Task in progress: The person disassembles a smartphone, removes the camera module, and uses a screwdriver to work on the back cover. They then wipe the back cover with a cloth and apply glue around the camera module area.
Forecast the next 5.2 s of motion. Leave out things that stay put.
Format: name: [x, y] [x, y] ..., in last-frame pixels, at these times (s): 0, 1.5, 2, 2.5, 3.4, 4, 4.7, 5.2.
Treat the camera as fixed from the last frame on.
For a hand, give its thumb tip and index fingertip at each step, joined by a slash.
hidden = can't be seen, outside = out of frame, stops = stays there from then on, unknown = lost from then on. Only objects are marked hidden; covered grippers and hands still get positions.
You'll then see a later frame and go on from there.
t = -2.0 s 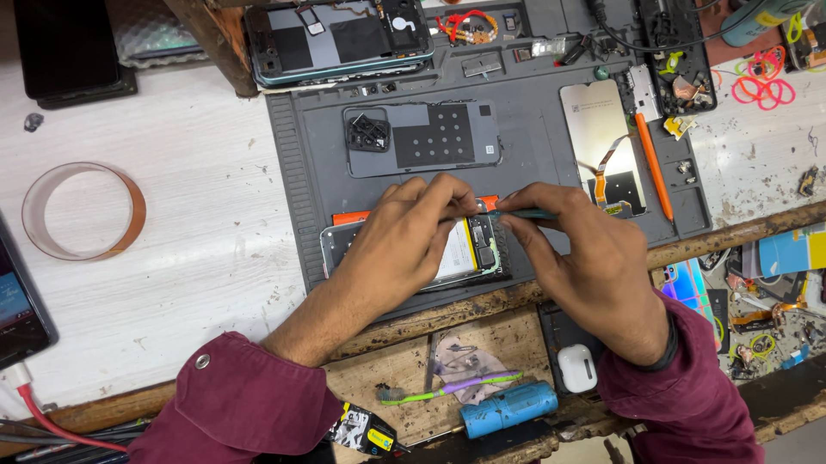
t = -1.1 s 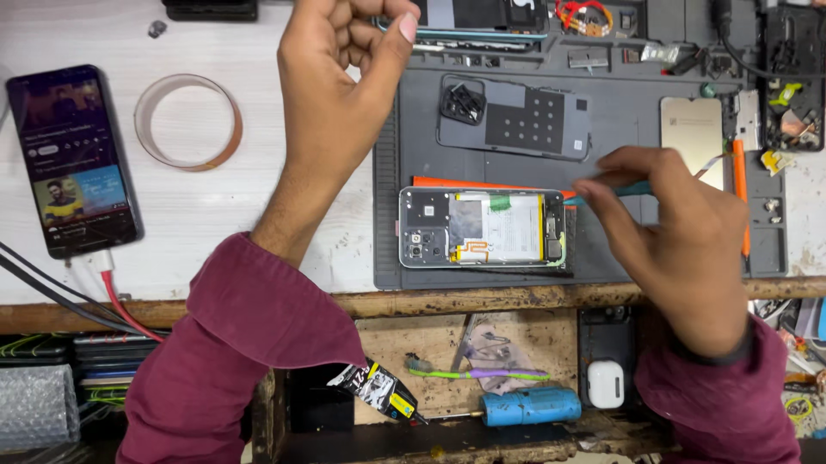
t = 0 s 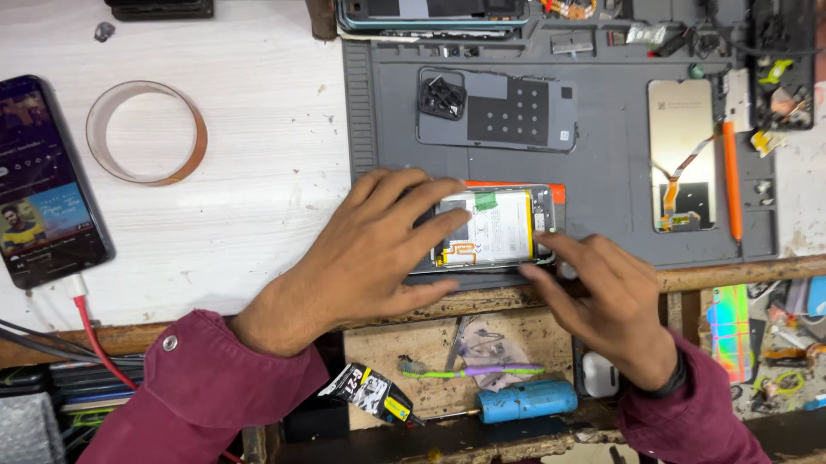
grey phone back cover: [497, 111] [497, 111] [497, 111] [497, 111] [493, 111] [440, 100] [342, 244] [369, 251]
blue rotary glue-removal tool: [527, 401] [527, 401] [527, 401] [527, 401] [490, 412] [488, 401] [532, 344] [508, 339]
small teal precision screwdriver: [565, 268] [543, 272] [493, 367] [484, 406] [468, 365] stops
camera lens module cover: [443, 95] [443, 95] [443, 95] [436, 116] hidden hidden [339, 78] [339, 78]
left hand: [451, 286]/[459, 220] [457, 279]/[463, 264] [452, 216]/[436, 195] [428, 123]/[432, 102] [447, 126]/[438, 70] [443, 148]/[435, 109] [349, 268]/[370, 212] [370, 280]/[376, 216]
right hand: [530, 269]/[542, 234] [516, 269]/[531, 245] [500, 377]/[480, 350] [488, 391]/[472, 366] [505, 408]/[502, 401] [500, 404]/[491, 382] [523, 352]/[483, 285] [492, 351]/[494, 292]

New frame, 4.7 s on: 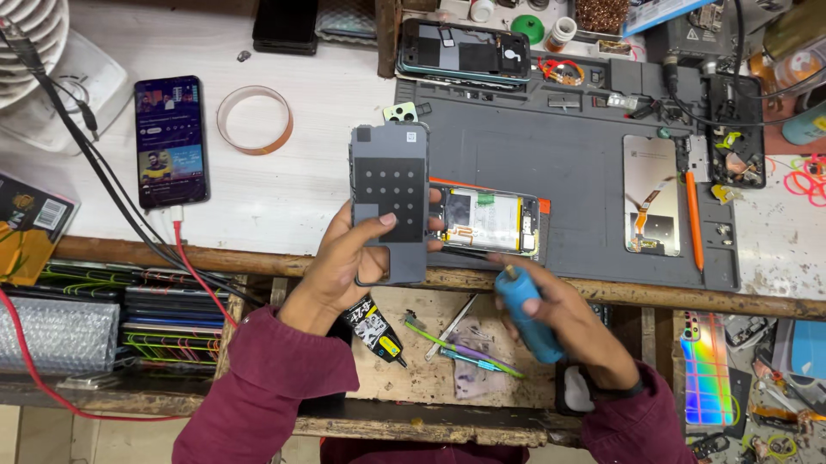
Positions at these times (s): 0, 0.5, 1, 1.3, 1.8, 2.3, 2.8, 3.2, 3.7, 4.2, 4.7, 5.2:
grey phone back cover: [390, 204] [405, 216] [400, 217] [403, 218] [415, 223] [420, 228] [429, 235] [427, 238] [428, 238] [428, 238] stops
blue rotary glue-removal tool: [528, 313] [506, 308] [496, 313] [494, 315] [515, 297] [530, 290] [541, 285] stops
left hand: [393, 217]/[414, 184] [406, 231]/[417, 190] [402, 233]/[412, 197] [401, 236]/[411, 199] [408, 241]/[421, 199] [413, 246]/[426, 207] [415, 254]/[430, 213] [415, 255]/[429, 212] [414, 255]/[427, 210] [414, 256]/[425, 209] [416, 259]/[426, 217] [414, 261]/[426, 225]
right hand: [520, 316]/[493, 269] [494, 320]/[501, 273] [493, 324]/[491, 281] [492, 329]/[488, 286] [512, 316]/[506, 261] [515, 307]/[517, 253] [521, 301]/[528, 249] stops

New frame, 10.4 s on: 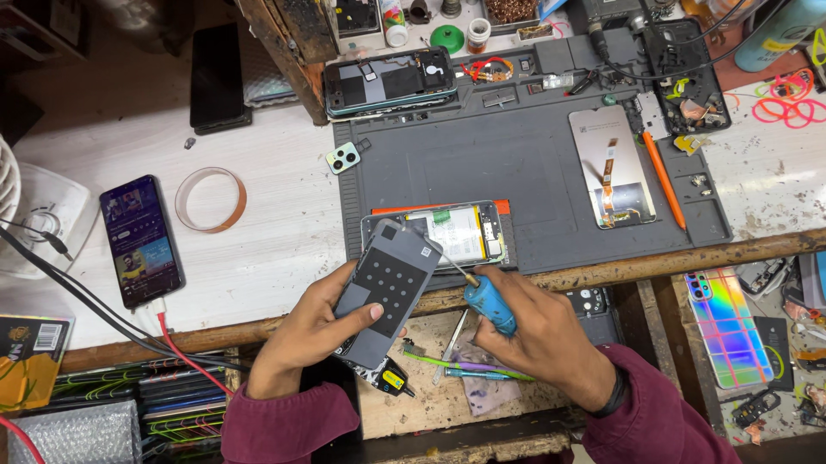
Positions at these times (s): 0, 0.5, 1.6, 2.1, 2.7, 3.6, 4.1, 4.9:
grey phone back cover: [383, 293] [382, 296] [397, 289] [323, 250] [321, 255] [449, 340] [385, 271] [377, 274]
blue rotary glue-removal tool: [489, 305] [497, 303] [543, 304] [455, 353] [471, 348] [539, 308] [496, 330] [495, 320]
left hand: [376, 311]/[385, 272] [378, 314]/[388, 279] [397, 310]/[403, 267] [265, 250]/[336, 216] [271, 253]/[339, 221] [426, 323]/[469, 323] [418, 313]/[419, 247] [384, 307]/[404, 286]
right hand: [488, 314]/[489, 265] [492, 314]/[491, 262] [506, 307]/[522, 281] [450, 364]/[438, 325] [450, 357]/[450, 322] [515, 291]/[536, 270] [467, 332]/[480, 311] [489, 327]/[471, 280]

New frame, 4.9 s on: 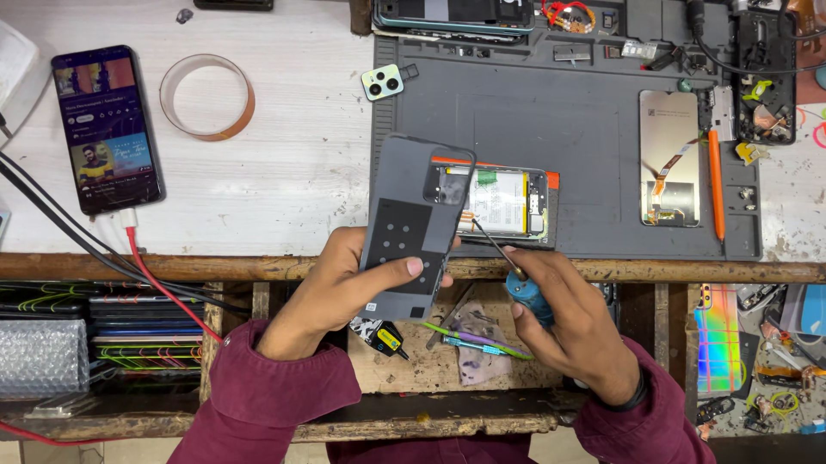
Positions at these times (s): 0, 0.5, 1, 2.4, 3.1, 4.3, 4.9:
grey phone back cover: [413, 228] [417, 245] [422, 254] [402, 224] [398, 220] [414, 228] [418, 232]
blue rotary glue-removal tool: [529, 298] [525, 299] [537, 295] [503, 317] [502, 313] [513, 307] [510, 307]
left hand: [418, 267]/[440, 246] [410, 278]/[425, 247] [413, 289]/[424, 266] [408, 255]/[412, 217] [413, 248]/[413, 210] [423, 256]/[430, 221] [425, 259]/[431, 227]
right hand: [519, 303]/[513, 252] [519, 306]/[509, 258] [523, 298]/[522, 251] [498, 335]/[487, 266] [494, 330]/[487, 269] [500, 317]/[499, 259] [502, 320]/[498, 261]

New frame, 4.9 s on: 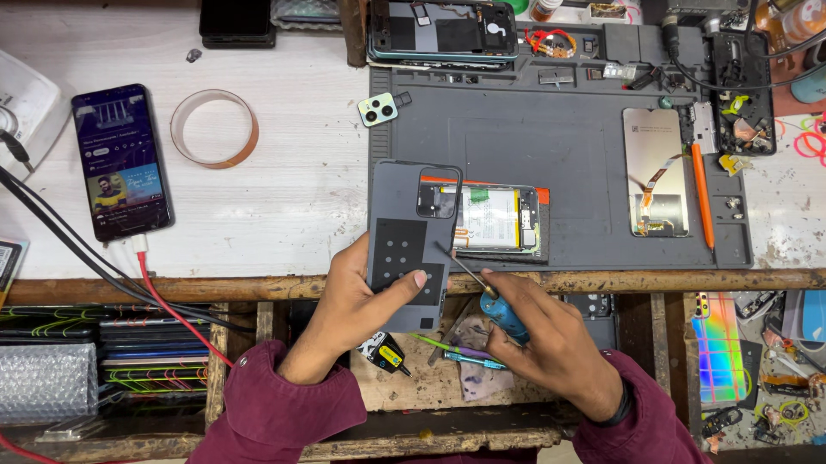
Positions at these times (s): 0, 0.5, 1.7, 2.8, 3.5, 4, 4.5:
grey phone back cover: [413, 247] [415, 255] [421, 263] [424, 266] [424, 269] [424, 271] [399, 252]
blue rotary glue-removal tool: [505, 316] [512, 310] [523, 306] [550, 294] [523, 311] [530, 306] [506, 361]
left hand: [421, 273]/[425, 243] [421, 281]/[433, 248] [426, 289]/[436, 259] [428, 292]/[435, 264] [428, 295]/[435, 267] [426, 298]/[435, 271] [411, 279]/[415, 250]
right hand: [498, 330]/[490, 272] [502, 322]/[499, 265] [507, 316]/[511, 259] [524, 300]/[541, 249] [514, 319]/[514, 266] [515, 311]/[524, 263] [515, 380]/[488, 341]

